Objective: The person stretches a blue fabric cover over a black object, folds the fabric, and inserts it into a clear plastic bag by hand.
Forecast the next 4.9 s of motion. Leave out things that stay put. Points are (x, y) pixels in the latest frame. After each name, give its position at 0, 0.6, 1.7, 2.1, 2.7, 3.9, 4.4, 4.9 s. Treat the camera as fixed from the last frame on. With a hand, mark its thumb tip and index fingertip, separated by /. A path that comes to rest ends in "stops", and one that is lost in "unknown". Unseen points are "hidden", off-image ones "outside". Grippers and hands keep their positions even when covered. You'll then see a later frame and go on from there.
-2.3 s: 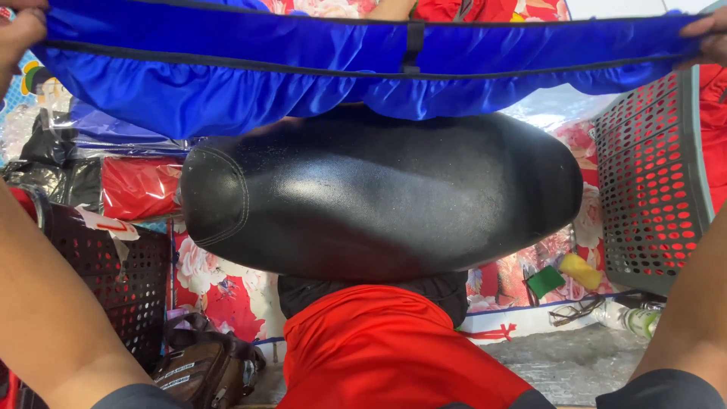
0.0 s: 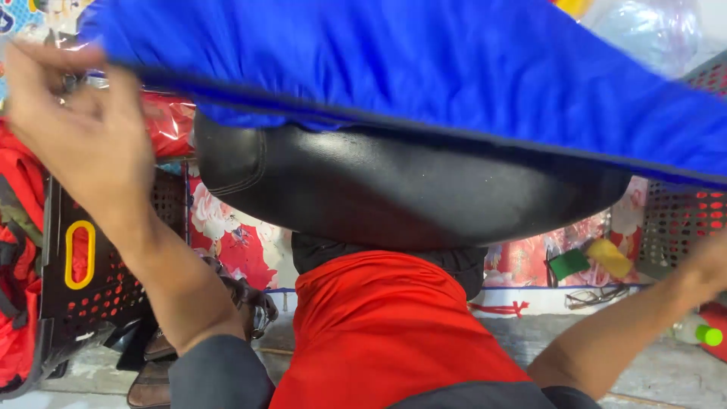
blue fabric seat cover: (398, 68) (421, 110) (429, 120) (426, 115) (437, 108) (405, 121) (394, 124) (400, 121)
left hand: (116, 58)/(83, 47) (176, 187)/(152, 185) (176, 165)/(165, 178) (181, 172)/(166, 173) (187, 176)/(182, 178) (199, 168)/(159, 166) (176, 152)/(114, 153) (225, 171)/(133, 165)
right hand: (718, 205)/outside (608, 228)/(616, 215) (474, 164)/(478, 163) (472, 165)/(475, 178) (453, 169)/(452, 167) (425, 192)/(419, 199) stops

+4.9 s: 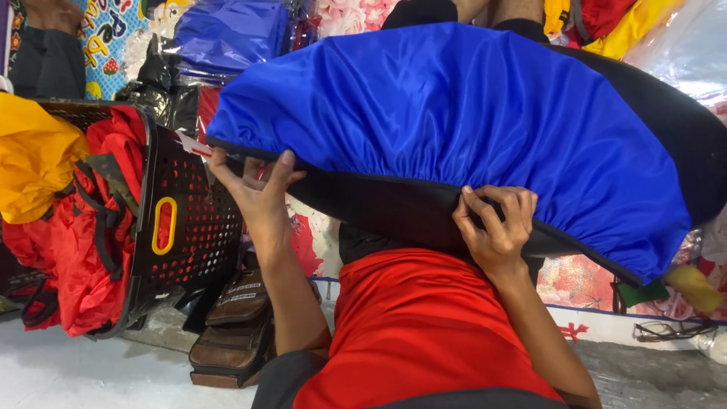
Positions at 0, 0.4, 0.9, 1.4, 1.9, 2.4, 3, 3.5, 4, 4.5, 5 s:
blue fabric seat cover: (454, 114) (453, 112) (448, 114) (462, 107) (572, 146) (574, 134) (552, 143) (554, 132) (449, 98) (442, 114) (431, 109)
left hand: (287, 151)/(215, 141) (317, 159)/(202, 141) (289, 166)/(204, 139) (370, 149)/(310, 125) (594, 253)/(632, 250) (449, 193)/(452, 167) (457, 182)/(463, 172) (461, 182)/(476, 175) (329, 94)/(332, 81) (313, 86)/(316, 79) (310, 90)/(308, 82)
right hand: (470, 187)/(464, 195) (469, 187)/(463, 195) (464, 188)/(467, 188) (460, 188)/(467, 188) (452, 205)/(459, 190) (475, 202)/(466, 192) (603, 280)/(665, 247) (594, 255)/(634, 233) (523, 214)/(533, 203) (511, 230)/(507, 235) (469, 245)/(482, 221)

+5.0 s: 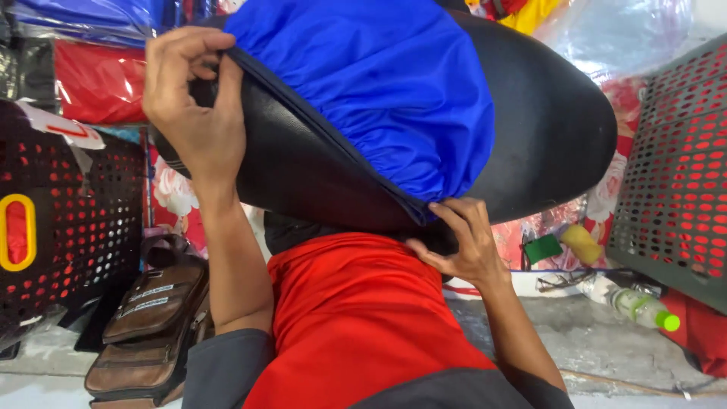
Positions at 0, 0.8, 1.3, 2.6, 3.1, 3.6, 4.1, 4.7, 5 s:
blue fabric seat cover: (381, 85) (435, 83) (450, 92) (454, 93) (450, 120) (453, 134) (464, 133) (453, 130) (450, 104)
right hand: (419, 230)/(433, 205) (431, 218)/(428, 216) (408, 229)/(399, 223) (413, 226)/(417, 191) (417, 229)/(403, 209) (417, 214)/(422, 202) (424, 184)/(435, 164) (405, 218)/(422, 195) (415, 167)/(437, 155)

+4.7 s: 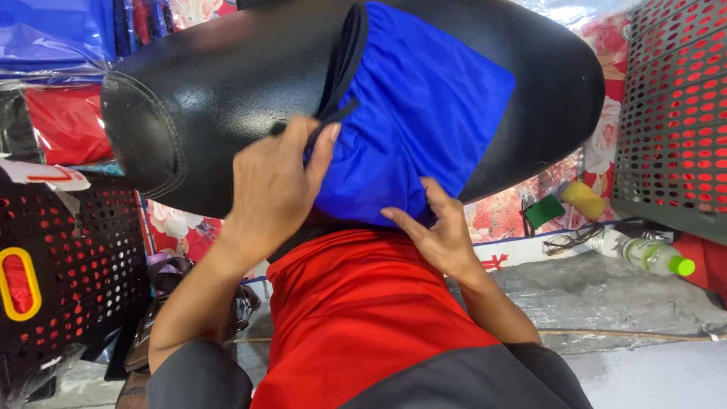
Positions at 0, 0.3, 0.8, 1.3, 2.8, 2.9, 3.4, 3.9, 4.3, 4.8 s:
blue fabric seat cover: (409, 119) (396, 94) (394, 90) (391, 86) (397, 78) (392, 77) (393, 107) (384, 96) (384, 111) (375, 103)
left hand: (337, 132)/(318, 136) (321, 34)/(295, 34) (303, 39)/(287, 52) (303, 53)/(274, 60) (242, 118)/(279, 78) (248, 130)/(281, 84) (343, 234)/(325, 198) (343, 168)/(324, 125) (346, 157)/(292, 84) (334, 139)/(306, 128)
right hand: (380, 216)/(393, 190) (378, 164)/(399, 148) (363, 198)/(391, 176) (380, 192)/(402, 172) (322, 162)/(320, 101) (331, 165)/(319, 102) (387, 231)/(365, 176) (374, 159)/(361, 133) (362, 92)/(346, 84) (357, 49)/(348, 40)

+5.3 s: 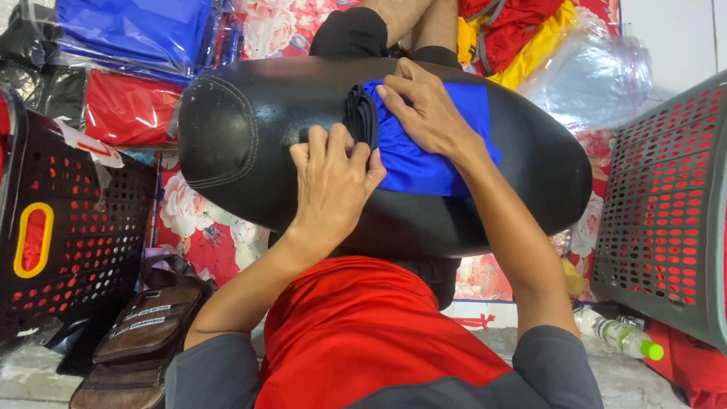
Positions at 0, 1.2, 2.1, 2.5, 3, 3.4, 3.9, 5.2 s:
blue fabric seat cover: (423, 142) (420, 134) (431, 121) (434, 124) (428, 125) (444, 86) (457, 122) (427, 171)
left hand: (374, 151)/(363, 156) (362, 106)/(353, 119) (360, 102)/(354, 121) (377, 97)/(364, 120) (360, 115)/(343, 83) (396, 75)/(403, 40) (489, 231)/(506, 212) (345, 128)/(341, 154)
right hand: (383, 89)/(394, 99) (500, 133)/(484, 131) (467, 150)/(511, 119) (403, 156)/(421, 107) (412, 155)/(430, 105) (436, 147)/(464, 119) (475, 260)/(463, 230) (476, 238)/(463, 202)

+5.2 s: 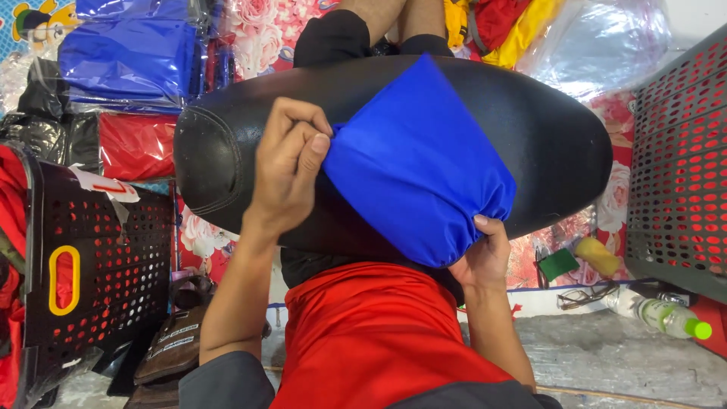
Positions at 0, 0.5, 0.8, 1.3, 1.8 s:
blue fabric seat cover: (418, 165) (423, 169) (406, 174) (415, 165) (417, 160)
left hand: (322, 132)/(325, 158) (352, 160)/(341, 154) (334, 150)/(321, 138) (344, 132)/(339, 126) (348, 87)/(333, 92)
right hand: (480, 226)/(464, 191) (476, 229)/(465, 195) (463, 204)/(474, 201) (500, 190)/(480, 184) (514, 177)/(497, 172)

